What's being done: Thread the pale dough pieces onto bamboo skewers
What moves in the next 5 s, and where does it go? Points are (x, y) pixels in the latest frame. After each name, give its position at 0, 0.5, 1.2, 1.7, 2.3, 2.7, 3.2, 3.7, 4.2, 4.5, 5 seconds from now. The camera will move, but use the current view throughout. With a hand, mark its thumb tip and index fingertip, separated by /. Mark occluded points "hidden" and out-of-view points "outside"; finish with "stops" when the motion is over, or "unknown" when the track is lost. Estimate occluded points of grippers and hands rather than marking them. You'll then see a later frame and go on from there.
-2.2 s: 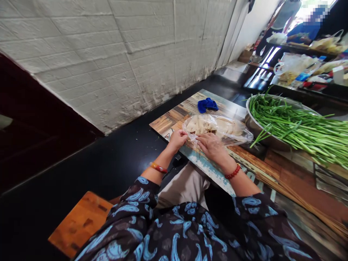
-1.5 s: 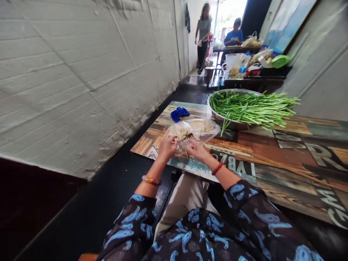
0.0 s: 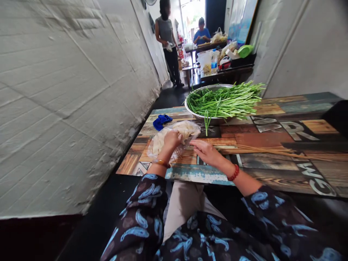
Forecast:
pale half-round dough piece: hidden hidden hidden (179, 133) (196, 160) (196, 152) (199, 162) (192, 167) (196, 152) (182, 152) (197, 148)
right hand: (195, 149)/(188, 145) (232, 154)/(226, 148) (237, 157)/(231, 151) (245, 150)/(239, 146) (243, 153)/(238, 147) (207, 161)/(206, 155) (203, 154)/(202, 151) (201, 157)/(196, 149) (245, 148)/(239, 145) (240, 149)/(236, 145) (220, 144)/(220, 147)

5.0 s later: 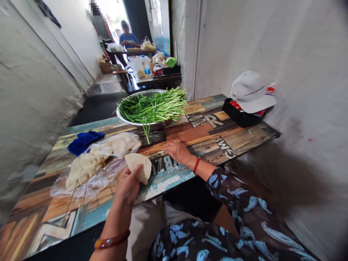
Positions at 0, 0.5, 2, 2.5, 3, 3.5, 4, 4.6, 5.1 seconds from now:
pale half-round dough piece: (139, 167) (142, 149) (148, 155) (148, 156) (147, 157) (116, 163) (110, 153) (111, 149) (111, 149)
bamboo skewer: hidden (171, 147) (195, 146) (195, 146) (218, 140) (172, 149) (129, 146) (139, 165) (135, 162)
left hand: (145, 165)/(141, 161) (145, 148)/(144, 145) (152, 155)/(154, 153) (151, 156)/(153, 154) (150, 157)/(153, 155) (118, 161)/(120, 157) (113, 153)/(110, 148) (112, 148)/(111, 143) (114, 148)/(110, 144)
right hand: (165, 152)/(167, 154) (159, 151)/(160, 154) (205, 144)/(204, 145) (205, 145)/(205, 146) (228, 139)/(226, 138) (173, 152)/(170, 144) (129, 152)/(126, 149) (132, 162)/(127, 158) (134, 162)/(129, 164)

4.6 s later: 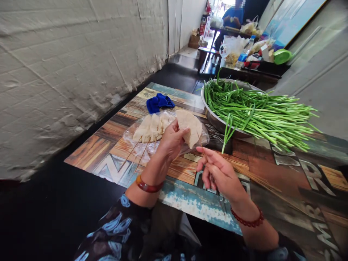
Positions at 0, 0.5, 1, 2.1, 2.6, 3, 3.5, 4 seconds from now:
bamboo skewer: (210, 170) (205, 160) (200, 157) (203, 155) stops
right hand: (205, 160)/(197, 148) (203, 159)/(195, 155) (202, 161)/(194, 152) (204, 157)/(196, 150) (205, 155)/(197, 150) stops

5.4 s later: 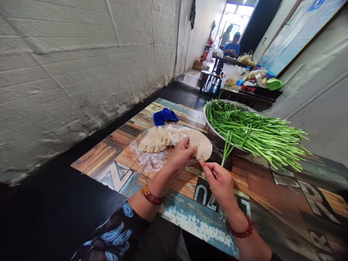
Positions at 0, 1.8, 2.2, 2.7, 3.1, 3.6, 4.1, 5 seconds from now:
bamboo skewer: (207, 167) (206, 174) (205, 175) (206, 176) (204, 174) (202, 172) stops
left hand: (202, 148)/(199, 144) (203, 149)/(198, 143) (202, 147)/(198, 140) (202, 147)/(197, 142) (196, 140)/(197, 140) (194, 140)/(194, 143) (192, 142)/(195, 142) (193, 142)/(192, 132)

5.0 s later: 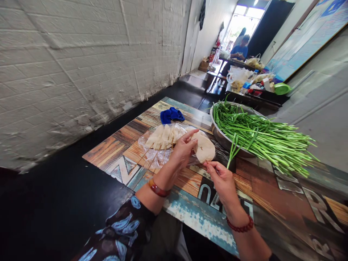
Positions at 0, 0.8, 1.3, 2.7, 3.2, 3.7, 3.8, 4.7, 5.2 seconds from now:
pale half-round dough piece: (204, 149) (204, 148) (206, 147) (205, 149) (203, 147) (204, 146) (204, 147) (197, 144) (199, 145)
bamboo skewer: (209, 169) (209, 169) (208, 168) (209, 173) (205, 176) (207, 172) (207, 172) (200, 168) (202, 168)
left hand: (201, 141)/(199, 131) (200, 140)/(195, 136) (205, 142)/(199, 137) (201, 139)/(198, 137) (200, 138)/(197, 136) (197, 132)/(198, 133) (196, 131)/(201, 136) (195, 133)/(195, 135) (197, 135)/(197, 136)
right hand: (208, 165)/(204, 165) (207, 164)/(203, 166) (208, 164)/(204, 165) (205, 163)/(209, 166) (202, 168)/(206, 168) (204, 165)/(209, 167) (204, 165)/(209, 167) (201, 169)/(204, 170) (201, 167)/(204, 168)

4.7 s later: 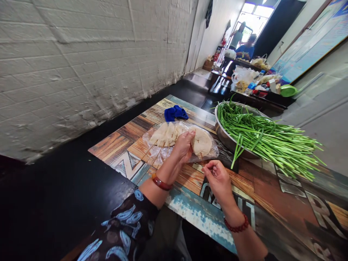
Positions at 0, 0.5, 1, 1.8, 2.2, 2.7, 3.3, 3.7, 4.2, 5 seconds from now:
clear plastic bag of dough pieces: (175, 140) (175, 140) (175, 140) (175, 140) (175, 140) (182, 143) (190, 138) (190, 140) (189, 142) (183, 143)
pale half-round dough piece: (201, 142) (204, 144) (208, 144) (217, 132) (209, 135) (210, 145) (183, 141) (186, 136) hidden hidden
bamboo skewer: (203, 167) (205, 167) (210, 165) (217, 158) (212, 160) (217, 172) (186, 161) (172, 153) hidden hidden
left hand: (200, 131)/(200, 133) (202, 133)/(202, 135) (198, 131)/(211, 134) (193, 123)/(199, 128) (169, 129)/(170, 124) (187, 136)/(187, 139) (198, 116)/(196, 121) unknown
right hand: (204, 167)/(207, 168) (204, 165)/(208, 167) (209, 163)/(211, 163) (216, 166)/(212, 162) (211, 170)/(208, 165) (218, 182)/(212, 176) (185, 166)/(183, 165) (162, 146)/(164, 153) (200, 182)/(194, 179) (258, 195)/(258, 182)

